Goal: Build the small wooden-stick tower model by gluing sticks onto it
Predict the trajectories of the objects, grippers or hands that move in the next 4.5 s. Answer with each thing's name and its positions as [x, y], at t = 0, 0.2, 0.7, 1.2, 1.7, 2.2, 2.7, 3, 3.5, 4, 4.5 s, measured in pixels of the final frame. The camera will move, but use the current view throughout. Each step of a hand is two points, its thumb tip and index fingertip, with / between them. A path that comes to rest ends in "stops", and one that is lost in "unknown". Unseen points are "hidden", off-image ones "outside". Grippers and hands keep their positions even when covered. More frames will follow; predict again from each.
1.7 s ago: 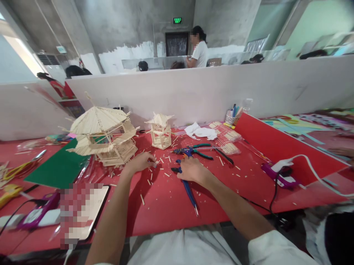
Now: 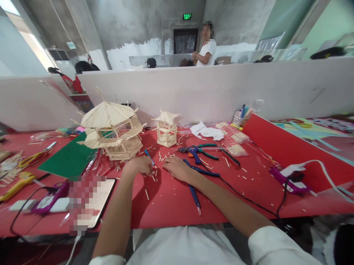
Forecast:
bunch of short wooden sticks: [154, 177] [155, 177] [156, 177] [156, 177] [158, 176] [163, 161] [167, 152] [168, 152] stops
left hand: [150, 177]/[148, 177] [151, 178]/[150, 178] [154, 180]/[152, 179] [153, 180]/[153, 178] [154, 180]/[154, 177] [162, 165]/[162, 166] [168, 155]/[166, 157] [170, 156]/[168, 157] [173, 154]/[171, 156] stops
right hand: [168, 168]/[165, 169] [168, 168]/[166, 170] [166, 165]/[162, 164] [166, 162]/[164, 162] [167, 159]/[167, 158] [168, 163]/[165, 158] [168, 157]/[165, 149] [169, 155]/[165, 150] [171, 155]/[167, 149] stops

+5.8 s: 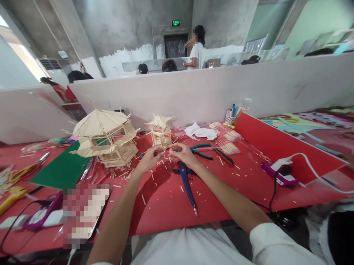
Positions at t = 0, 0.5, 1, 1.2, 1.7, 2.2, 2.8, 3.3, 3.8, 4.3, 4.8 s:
bunch of short wooden sticks: [169, 150] [167, 154] [167, 153] [167, 153] [165, 154] [164, 161] [165, 161] [165, 157] [164, 159] [163, 160] [166, 155]
left hand: [165, 154]/[166, 153] [168, 152]/[167, 153] [168, 153]/[168, 152] [168, 153]/[168, 153] [166, 154]/[167, 155] [161, 164]/[163, 165] [162, 164]/[164, 164] [163, 156]/[166, 156] [165, 162]/[165, 163] [166, 161]/[163, 164] [151, 178]/[153, 176]
right hand: [170, 152]/[170, 148] [168, 155]/[168, 151] [167, 155]/[169, 151] [167, 155]/[169, 150] [166, 157]/[168, 152] [166, 164]/[167, 160] [167, 164]/[166, 162] [166, 160]/[166, 160] [165, 162]/[166, 160] [166, 163]/[164, 162] [168, 156]/[165, 154]

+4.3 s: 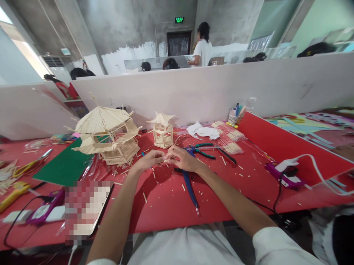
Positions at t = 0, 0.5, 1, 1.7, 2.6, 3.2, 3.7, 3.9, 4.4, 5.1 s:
bunch of short wooden sticks: [165, 159] [169, 153] [171, 152] [170, 151] [170, 153] [171, 155] [171, 154] [170, 154] [170, 155] [169, 152]
left hand: [168, 160]/[165, 163] [152, 176]/[155, 174] [158, 169]/[158, 170] [170, 156]/[171, 149] [171, 159]/[173, 147] [171, 159]/[173, 151] [171, 159]/[173, 150] [170, 159]/[172, 151] [170, 159]/[172, 152] [168, 158]/[170, 146]
right hand: [168, 161]/[166, 161] [170, 155]/[167, 152] [171, 154]/[170, 152] [171, 153]/[171, 148] stops

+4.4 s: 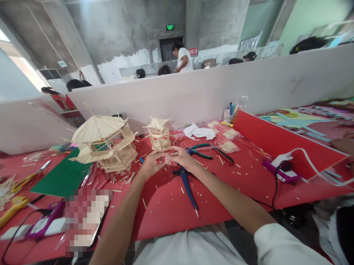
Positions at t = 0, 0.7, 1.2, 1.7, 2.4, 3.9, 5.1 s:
bunch of short wooden sticks: [167, 158] [166, 156] [164, 158] [162, 156] [150, 151] [165, 157] [166, 157]
left hand: [168, 163]/[169, 155] [165, 161]/[166, 150] [166, 162]/[167, 151] [163, 160]/[164, 152] [151, 154]/[150, 147] [166, 161]/[166, 153] [167, 162]/[167, 153]
right hand: [165, 159]/[165, 152] [166, 157]/[167, 151] [164, 158]/[166, 152] [163, 156]/[163, 152] [159, 165]/[158, 166] [167, 156]/[167, 157] [167, 159]/[166, 154]

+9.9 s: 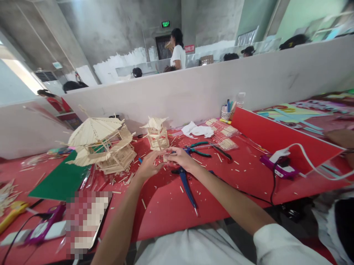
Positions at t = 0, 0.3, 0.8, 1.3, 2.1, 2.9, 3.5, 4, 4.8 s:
bunch of short wooden sticks: [165, 158] [165, 158] [161, 164] [162, 172] [163, 174] stops
left hand: [166, 163]/[166, 153] [164, 163]/[166, 153] [157, 166]/[162, 159] [159, 176]/[162, 173] [160, 178]/[167, 170] [161, 179]/[166, 169] [161, 179]/[166, 170] [155, 167]/[160, 165] [153, 170]/[157, 170]
right hand: [164, 157]/[164, 153] [163, 157]/[164, 155] [165, 158]/[169, 158] [162, 173]/[163, 174] [167, 169]/[166, 169] [164, 174]/[164, 173] [165, 173]/[164, 174] [170, 168]/[165, 170] [175, 163]/[171, 166]

